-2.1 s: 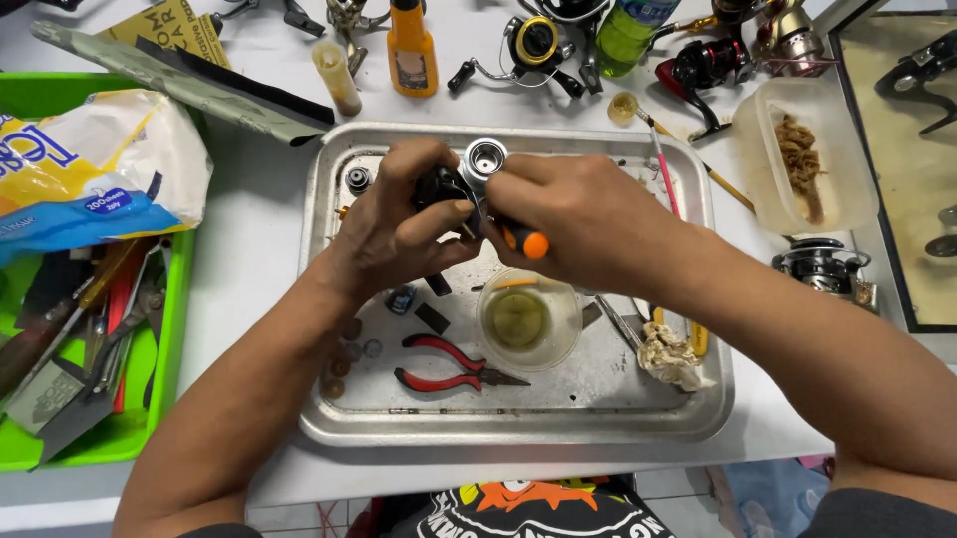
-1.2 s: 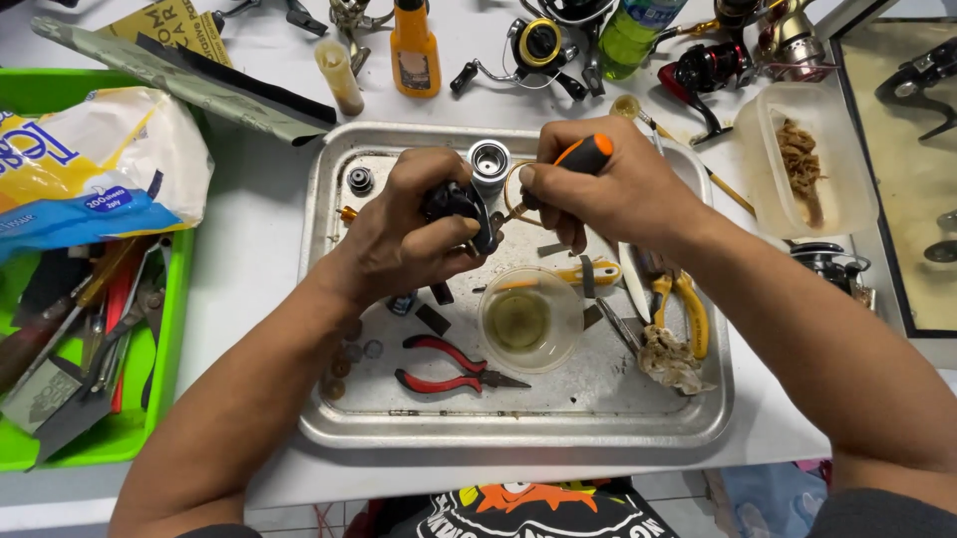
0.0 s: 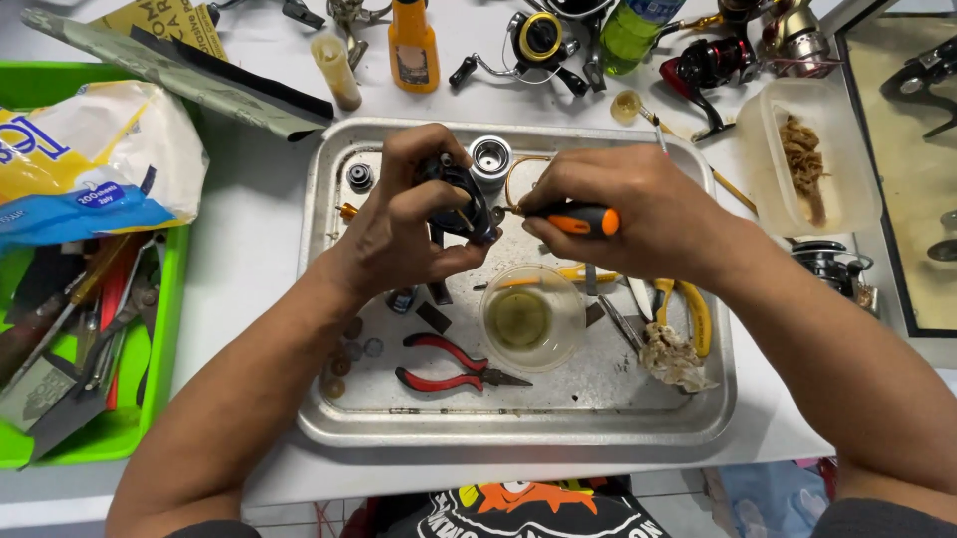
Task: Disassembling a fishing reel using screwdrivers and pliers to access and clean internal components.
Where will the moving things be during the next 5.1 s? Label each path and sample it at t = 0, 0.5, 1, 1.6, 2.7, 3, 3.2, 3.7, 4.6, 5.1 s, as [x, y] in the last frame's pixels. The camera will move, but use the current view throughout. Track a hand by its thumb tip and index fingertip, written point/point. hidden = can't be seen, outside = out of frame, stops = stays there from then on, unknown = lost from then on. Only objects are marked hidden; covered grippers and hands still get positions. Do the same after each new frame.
dark blue fishing reel body: [456, 205] [460, 211] [456, 208] [432, 184] [457, 220] [461, 221] [469, 228] [457, 204] [520, 288] [530, 323]
small black and orange screwdriver: [568, 220] [566, 175] [575, 174] [590, 175] [552, 239] [554, 236] [561, 261] stops
crumpled stained tissue: [673, 357] [673, 357] [673, 357] [673, 357] [673, 357] [673, 357] [673, 357] [673, 357] [668, 311] [584, 312]
left hand: [491, 225]/[457, 197] [491, 221]/[479, 229] [489, 215]/[466, 231] [480, 196]/[416, 196] [501, 260]/[464, 233] [518, 257]/[481, 182] [518, 246]/[492, 162] [498, 220]/[470, 140] [542, 318]/[585, 155] [541, 323]/[606, 146]
right hand: [526, 223]/[529, 214] [525, 181]/[543, 199] [528, 160]/[544, 187] [564, 158]/[556, 162] [553, 250]/[544, 227] [547, 236]/[547, 214] [495, 246]/[503, 213] [527, 157]/[502, 156] [667, 331]/[668, 292] [588, 325]/[590, 309]

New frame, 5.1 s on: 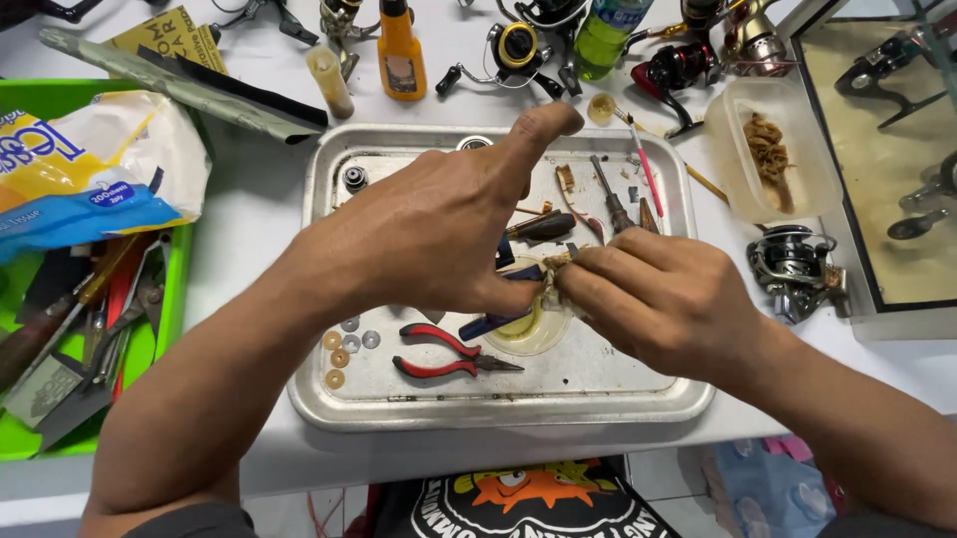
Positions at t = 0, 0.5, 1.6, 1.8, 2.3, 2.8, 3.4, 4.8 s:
dark blue fishing reel body: [511, 291] [513, 272] [548, 283] [543, 277] [491, 218] [428, 152] [413, 154] [427, 152]
long yellow screwdriver: [556, 262] [556, 262] [556, 262] [556, 262] [556, 262] [556, 262] [556, 262] [605, 182]
crumpled stained tissue: [558, 275] [647, 265] [622, 326] [676, 299] [631, 342] stops
left hand: [521, 292]/[573, 128] [532, 298]/[586, 147] [571, 335]/[627, 187] [562, 329]/[619, 179] [537, 269]/[539, 118] [421, 109]/[391, 57] [396, 99]/[387, 74] [457, 163]/[430, 112]
right hand: [564, 291]/[567, 278] [639, 282]/[631, 256] [629, 343]/[594, 323] [683, 317]/[650, 319] [650, 296]/[650, 277] [602, 196]/[589, 175] [629, 219]/[628, 193] [614, 199]/[617, 159]

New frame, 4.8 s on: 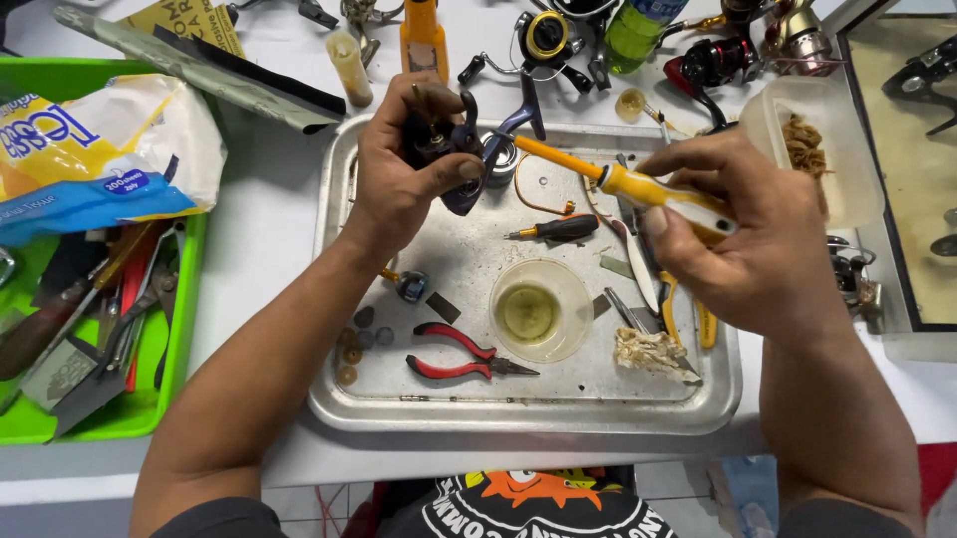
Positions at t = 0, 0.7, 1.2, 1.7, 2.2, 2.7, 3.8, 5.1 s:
long yellow screwdriver: [636, 187] [620, 199] [622, 203] [608, 203] [614, 218] [607, 218] [596, 204] [598, 177]
left hand: [480, 162]/[453, 107] [490, 171]/[465, 119] [502, 173]/[469, 123] [490, 163]/[458, 119] [501, 174]/[471, 131] [489, 176]/[457, 115] [473, 162]/[431, 102] [467, 155]/[413, 93]
right hand: [646, 206]/[652, 163] [632, 220]/[628, 181] [630, 224]/[625, 185] [629, 197]/[604, 191] [607, 241]/[593, 189] [600, 241]/[576, 195] [596, 210]/[561, 193] [636, 163]/[620, 148]

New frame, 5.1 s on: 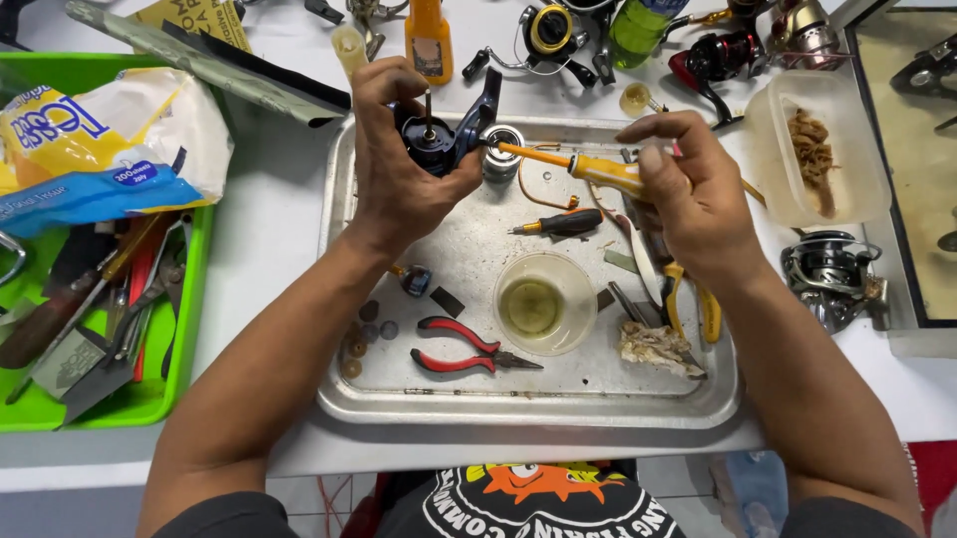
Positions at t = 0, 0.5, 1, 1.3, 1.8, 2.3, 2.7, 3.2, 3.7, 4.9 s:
dark blue fishing reel body: [435, 143] [428, 140] [435, 144] [435, 144] [434, 140] [440, 142] [438, 143] [435, 143] [435, 146] [414, 130]
long yellow screwdriver: [603, 170] [602, 161] [605, 165] [606, 162] [606, 160] [620, 161] [621, 156] [619, 157] [610, 164] [598, 186]
left hand: [472, 148]/[419, 85] [461, 145]/[411, 84] [472, 151]/[417, 86] [471, 148]/[418, 84] [473, 145]/[415, 84] [477, 149]/[420, 81] [478, 148]/[419, 86] [476, 146]/[415, 87] [478, 147]/[411, 90] [447, 136]/[394, 71]
right hand: [641, 156]/[625, 141] [634, 183]/[648, 132] [701, 138]/[635, 140] [695, 132]/[632, 132] [632, 181]/[656, 114] [657, 171]/[677, 116] [713, 132]/[651, 118] [654, 174]/[670, 98] [651, 143]/[630, 136] [615, 198]/[592, 171]

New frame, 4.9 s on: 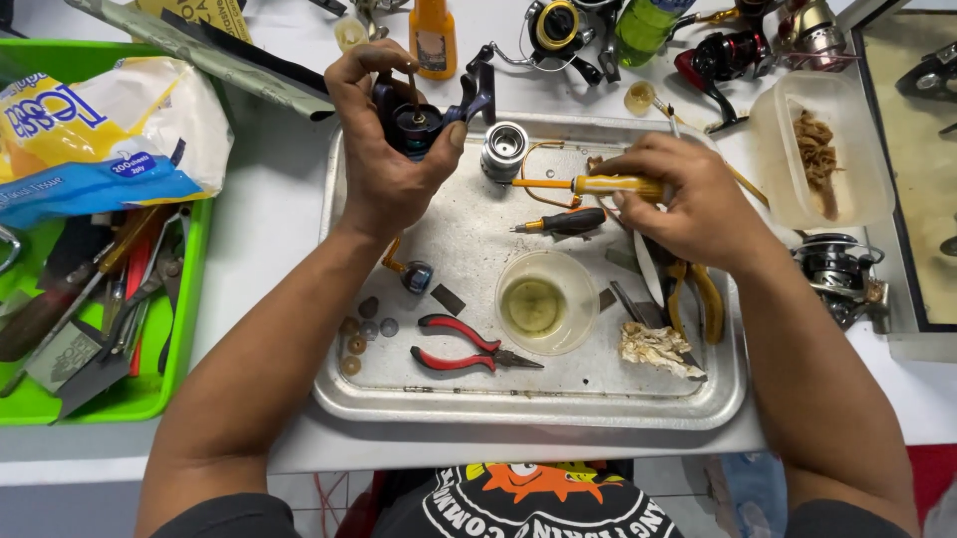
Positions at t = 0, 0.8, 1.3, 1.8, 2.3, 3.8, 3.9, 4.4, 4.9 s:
dark blue fishing reel body: [419, 126] [442, 153] [456, 156] [454, 154] [460, 154] [452, 147] [451, 147] [455, 149] [449, 143]
long yellow screwdriver: [603, 185] [663, 150] [541, 131] [535, 130] [542, 137] [617, 144] [624, 158] [625, 179] [575, 264]
small dark blue reel lever: hidden hidden [500, 155] [494, 149] [500, 148] [558, 181] [567, 198] [569, 223] [563, 285]
left hand: [452, 132]/[400, 65] [465, 136]/[423, 61] [501, 171]/[470, 90] [497, 169]/[474, 98] [510, 169]/[476, 101] [511, 165]/[462, 100] [507, 162]/[461, 100] [508, 167]/[465, 102] [496, 155]/[455, 89]
right hand: [620, 198]/[597, 170] [684, 173]/[659, 156] [503, 152]/[513, 156] [506, 142]/[521, 157] [518, 147]/[522, 148] [577, 180]/[568, 162] [585, 197]/[586, 179] [590, 215]/[585, 198] [585, 280]/[565, 261]

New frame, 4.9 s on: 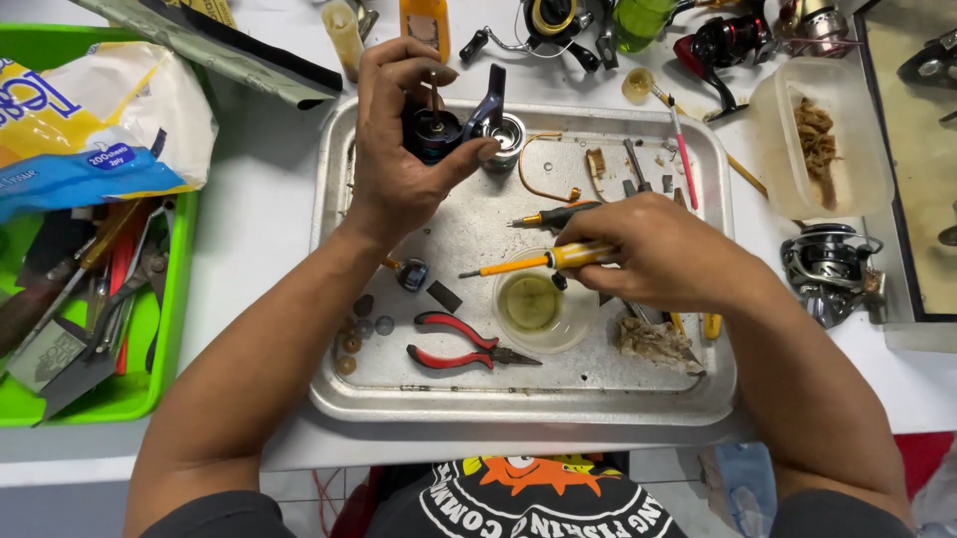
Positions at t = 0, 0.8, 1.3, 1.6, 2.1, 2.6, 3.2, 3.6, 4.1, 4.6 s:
dark blue fishing reel body: [441, 131] [438, 155] [427, 149] [428, 149] [439, 152] [441, 153] [434, 139] [427, 139] [416, 136] [417, 135]
long yellow screwdriver: [571, 256] [600, 178] [583, 166] [615, 153] [578, 203] [579, 205] [578, 228] [575, 224] [564, 231] [558, 227]
small dark blue reel lever: [559, 278] [527, 234] [504, 203] stops
left hand: [490, 144]/[447, 75] [394, 85]/[429, 70] [367, 69]/[417, 65] [371, 77]/[416, 68] [398, 95]/[424, 66] [407, 101]/[426, 66] [445, 124]/[432, 79] [441, 118]/[419, 71] [425, 104]/[403, 59] [421, 105]/[407, 57]
right hand: [582, 272]/[562, 253] [583, 205]/[582, 184] [563, 189]/[556, 167] [607, 182]/[601, 134] [576, 230]/[561, 177] [578, 229]/[562, 180] [578, 254]/[567, 193] [563, 246]/[557, 195] [552, 250]/[544, 196] [547, 244]/[541, 195]

